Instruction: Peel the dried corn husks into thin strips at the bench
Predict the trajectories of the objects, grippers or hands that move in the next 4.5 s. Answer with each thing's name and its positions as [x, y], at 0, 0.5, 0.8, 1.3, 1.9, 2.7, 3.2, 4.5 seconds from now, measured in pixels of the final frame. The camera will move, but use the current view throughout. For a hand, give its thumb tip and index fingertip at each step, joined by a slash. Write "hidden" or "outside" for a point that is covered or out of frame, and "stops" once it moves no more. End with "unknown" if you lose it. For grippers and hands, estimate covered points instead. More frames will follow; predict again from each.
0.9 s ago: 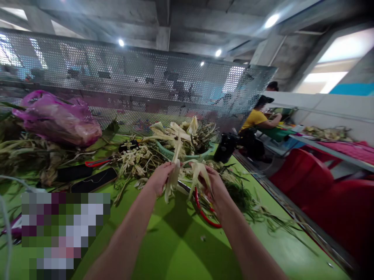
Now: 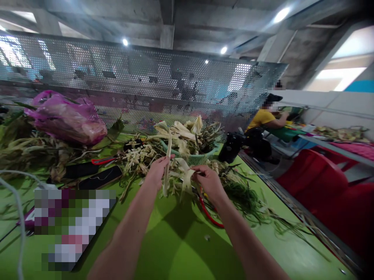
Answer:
pale dried corn husk bunch: [174, 167] [180, 169] [184, 167] [191, 166] [184, 163] [174, 170] [171, 169] [174, 159]
left hand: [172, 157]/[174, 157] [180, 161]/[178, 159] [184, 161]/[180, 162] [192, 169]/[193, 169] [194, 169]/[195, 171] [174, 157]/[179, 156] [170, 156]/[174, 156] [183, 163]/[187, 162]
right hand: [193, 174]/[190, 171] [186, 180]/[186, 175] [185, 179]/[186, 177] [193, 172]/[192, 171] [188, 177]/[187, 175] [182, 183]/[183, 185] [182, 184]/[184, 185] [183, 179]/[184, 182]

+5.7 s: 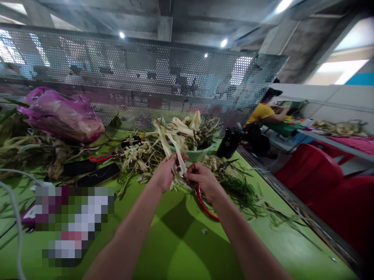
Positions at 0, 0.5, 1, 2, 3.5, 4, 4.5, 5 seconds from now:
pale dried corn husk bunch: [175, 157] [172, 158] [171, 157] [171, 160] [166, 154] stops
left hand: [176, 156]/[181, 155] [174, 154]/[179, 153] [174, 155]/[180, 155] [168, 150]/[177, 155] [174, 152]/[174, 155] stops
right hand: [184, 175]/[189, 174] [182, 179]/[185, 176] [180, 176]/[181, 178] [176, 185]/[180, 185] [176, 180]/[177, 174] [173, 180]/[176, 174] [175, 178]/[178, 175] [175, 178]/[178, 177]

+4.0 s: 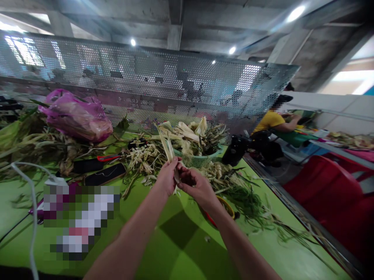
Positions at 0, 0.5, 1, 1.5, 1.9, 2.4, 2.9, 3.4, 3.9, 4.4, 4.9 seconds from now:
pale dried corn husk bunch: [171, 156] [170, 156] [171, 156] [167, 155] [171, 155] [184, 150] [213, 172] [203, 173] [199, 170] [196, 168] [199, 170]
left hand: [180, 156]/[180, 159] [177, 156]/[178, 158] [178, 157]/[179, 160] [175, 156]/[177, 159] [178, 157]/[181, 161] [188, 159]/[188, 170] [207, 183]/[199, 196] [212, 183]/[212, 181] [204, 176]/[203, 183] [202, 173]/[203, 178] [203, 174]/[204, 182]
right hand: [178, 184]/[180, 178] [179, 182]/[183, 180] [179, 182]/[182, 182] [176, 183]/[178, 174] [178, 183]/[178, 181] [197, 169]/[193, 171] [219, 164]/[217, 165] [203, 171]/[204, 169] [215, 163]/[213, 157] [205, 167]/[204, 171] [204, 167]/[207, 169]

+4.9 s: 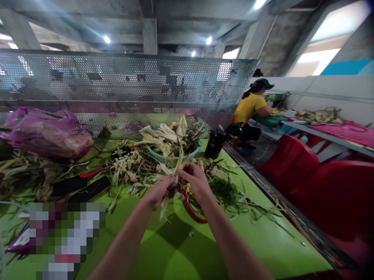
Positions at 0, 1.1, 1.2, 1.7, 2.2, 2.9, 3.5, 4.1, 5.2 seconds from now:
pale dried corn husk bunch: [175, 173] [172, 172] [173, 171] [175, 169] [172, 171] [154, 172] [148, 169] stops
left hand: [178, 177]/[181, 184] [174, 172]/[177, 180] [175, 172]/[178, 181] [175, 171]/[180, 183] [174, 172]/[177, 179] [151, 160]/[154, 161] [144, 159]/[147, 159] [143, 159]/[147, 159] [147, 161]/[150, 161]
right hand: [179, 170]/[183, 171] [176, 175]/[177, 164] [178, 172]/[180, 161] [179, 171]/[180, 168] [179, 171]/[178, 168] [163, 185]/[164, 187] [161, 190]/[161, 173] [165, 182]/[170, 184] [166, 183]/[165, 176]

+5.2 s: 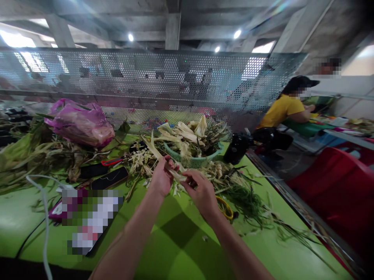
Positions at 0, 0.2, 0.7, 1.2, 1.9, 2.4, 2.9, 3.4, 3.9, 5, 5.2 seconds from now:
pale dried corn husk bunch: [168, 166] [168, 166] [175, 159] [172, 161] [170, 162] [168, 160] [167, 163] [167, 162] [168, 162] [171, 164] [173, 159]
left hand: [166, 158]/[168, 159] [166, 158]/[169, 159] [183, 165]/[184, 164] [177, 161]/[178, 161] [176, 162]/[176, 160] [174, 160]/[175, 160] [171, 160]/[171, 159] [172, 159]/[173, 159] [173, 159]/[173, 161] [178, 163]/[176, 162] [178, 164]/[178, 161]
right hand: [183, 182]/[182, 175] [184, 182]/[182, 177] [189, 177]/[189, 178] [187, 180]/[187, 178] [185, 180]/[182, 181] [183, 183]/[180, 180] [184, 184]/[180, 185] [181, 184]/[179, 182] [185, 181]/[182, 181] stops

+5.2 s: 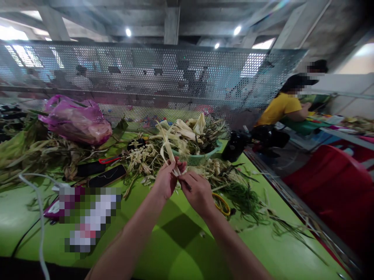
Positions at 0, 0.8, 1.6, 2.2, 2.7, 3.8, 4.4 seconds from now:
pale dried corn husk bunch: [171, 156] [178, 160] [205, 169] [206, 170] [203, 170] [183, 156] [183, 159]
left hand: [177, 162]/[176, 159] [183, 163]/[183, 161] [189, 177]/[189, 178] [201, 180]/[205, 171] [199, 181]/[199, 185] [182, 164]/[183, 171] [182, 165]/[182, 173]
right hand: [182, 180]/[178, 180] [186, 176]/[184, 179] [208, 165]/[203, 163] [199, 169]/[196, 171] [196, 169]/[197, 170] [252, 194]/[247, 193] [264, 213]/[253, 208]

